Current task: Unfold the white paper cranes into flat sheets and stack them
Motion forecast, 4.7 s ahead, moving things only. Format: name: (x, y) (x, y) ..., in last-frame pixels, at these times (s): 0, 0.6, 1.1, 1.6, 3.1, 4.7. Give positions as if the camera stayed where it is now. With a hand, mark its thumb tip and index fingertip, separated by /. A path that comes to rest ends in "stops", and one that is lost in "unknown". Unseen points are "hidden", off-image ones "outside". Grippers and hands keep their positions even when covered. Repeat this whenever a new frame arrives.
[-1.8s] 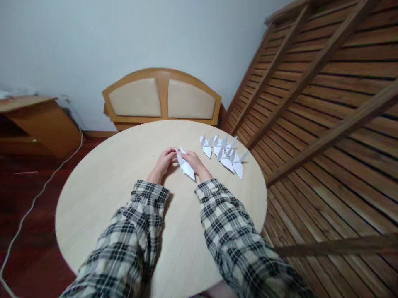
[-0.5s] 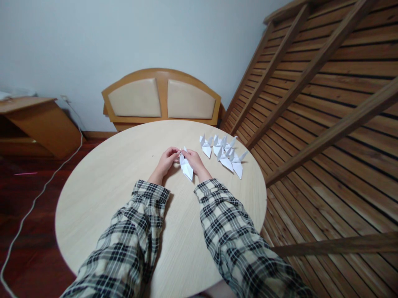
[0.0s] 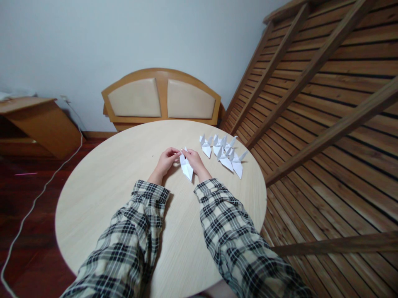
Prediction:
white paper crane: (186, 165) (186, 166) (185, 166) (185, 166) (185, 166) (185, 151)
right hand: (180, 149)/(181, 154) (180, 149)/(183, 154) (179, 152)/(180, 155) (178, 152)/(179, 156) (180, 150)/(182, 155) (189, 145)/(189, 148)

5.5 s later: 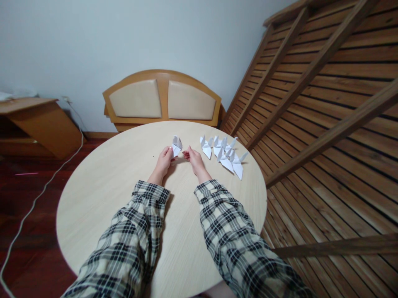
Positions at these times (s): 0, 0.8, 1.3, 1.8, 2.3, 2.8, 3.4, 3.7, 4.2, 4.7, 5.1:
white paper crane: (177, 148) (185, 152) stops
left hand: (174, 148)/(175, 151) (180, 152)/(180, 159) (182, 153)/(180, 161) (182, 153)/(181, 161) (180, 152)/(180, 159) (182, 154)/(181, 161) (181, 152)/(180, 160) stops

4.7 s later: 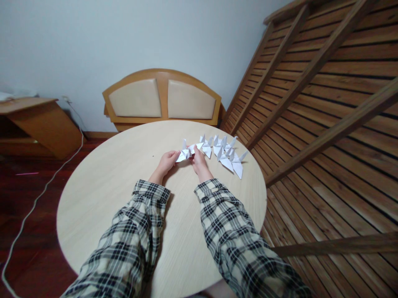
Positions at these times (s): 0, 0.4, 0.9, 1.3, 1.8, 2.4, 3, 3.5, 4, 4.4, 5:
white paper crane: (187, 152) (188, 152) (182, 150) (178, 150) (196, 149) (208, 152) (210, 154) stops
left hand: (180, 152)/(180, 159) (181, 154)/(180, 157) (169, 146)/(168, 150) (160, 146)/(160, 147) (162, 146)/(162, 147) (162, 146)/(162, 147) (163, 146)/(162, 149) (164, 148)/(165, 148) (171, 158)/(163, 147) (174, 165)/(167, 158) (173, 165)/(167, 158)
right hand: (194, 144)/(187, 146) (196, 145)/(191, 147) (193, 146)/(195, 151) (191, 150)/(193, 153) (202, 159)/(205, 156) (212, 162)/(210, 159) (210, 162)/(210, 160) (190, 162)/(184, 154) (178, 163)/(184, 149) unknown

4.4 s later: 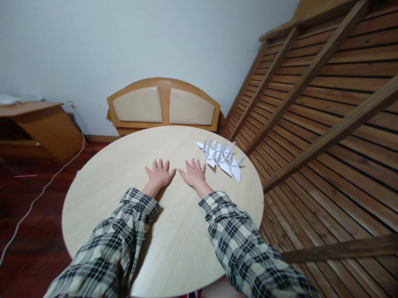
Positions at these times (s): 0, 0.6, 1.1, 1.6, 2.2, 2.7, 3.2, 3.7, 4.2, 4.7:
white paper crane: (210, 158) (210, 158) (210, 158) (210, 158) (211, 157) (188, 161) (182, 164) (179, 162) (183, 166) (183, 167)
left hand: (175, 168)/(168, 162) (174, 169)/(168, 162) (173, 169)/(169, 163) (173, 168)/(169, 163) (173, 169)/(169, 163) (181, 172)/(177, 163) (184, 168)/(182, 169) (180, 163)/(175, 159) (183, 166)/(182, 159) (182, 167)/(184, 160)

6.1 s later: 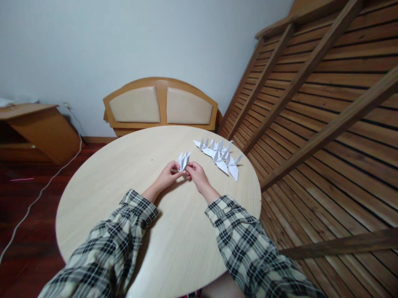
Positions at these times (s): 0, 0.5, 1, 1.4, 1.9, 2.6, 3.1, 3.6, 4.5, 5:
white paper crane: (183, 163) (184, 163) (183, 164) (182, 165) (180, 163) (179, 168) (181, 170) (180, 169) (174, 167) (174, 167)
left hand: (185, 172)/(180, 170) (181, 168)/(181, 169) (181, 168)/(178, 168) (180, 169)/(177, 161) (178, 167)/(178, 164) (179, 169)/(175, 158) (179, 168)/(178, 168) (179, 166)/(178, 166) (174, 162)/(173, 163) (173, 161)/(171, 163)
right hand: (184, 167)/(185, 167) (187, 163)/(186, 164) (187, 165)/(188, 164) (187, 168)/(186, 162) (185, 168)/(180, 166) (182, 170)/(185, 158) (181, 170)/(183, 159) (178, 171)/(184, 156) (178, 169)/(177, 166) (178, 170)/(176, 168)

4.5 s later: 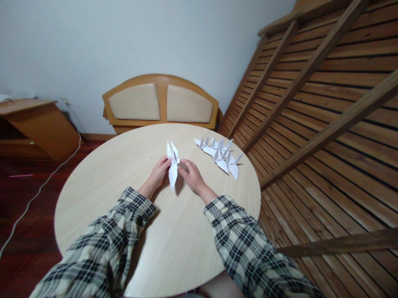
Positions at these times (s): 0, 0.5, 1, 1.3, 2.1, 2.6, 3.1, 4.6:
white paper crane: (173, 165) (173, 165) (174, 166) (177, 167) (180, 165) stops
left hand: (173, 160)/(172, 161) (173, 159)/(171, 161) (174, 160)/(172, 161) (177, 162)/(175, 162) (177, 160)/(177, 165) (183, 171)/(183, 154) (178, 165)/(180, 160) (180, 165)/(179, 159)
right hand: (177, 167)/(177, 164) (177, 168)/(176, 166) (181, 171)/(178, 165) (182, 171)/(179, 165) (185, 163)/(185, 163) (188, 161)/(188, 163) (187, 161)/(187, 162) (186, 161)/(185, 162)

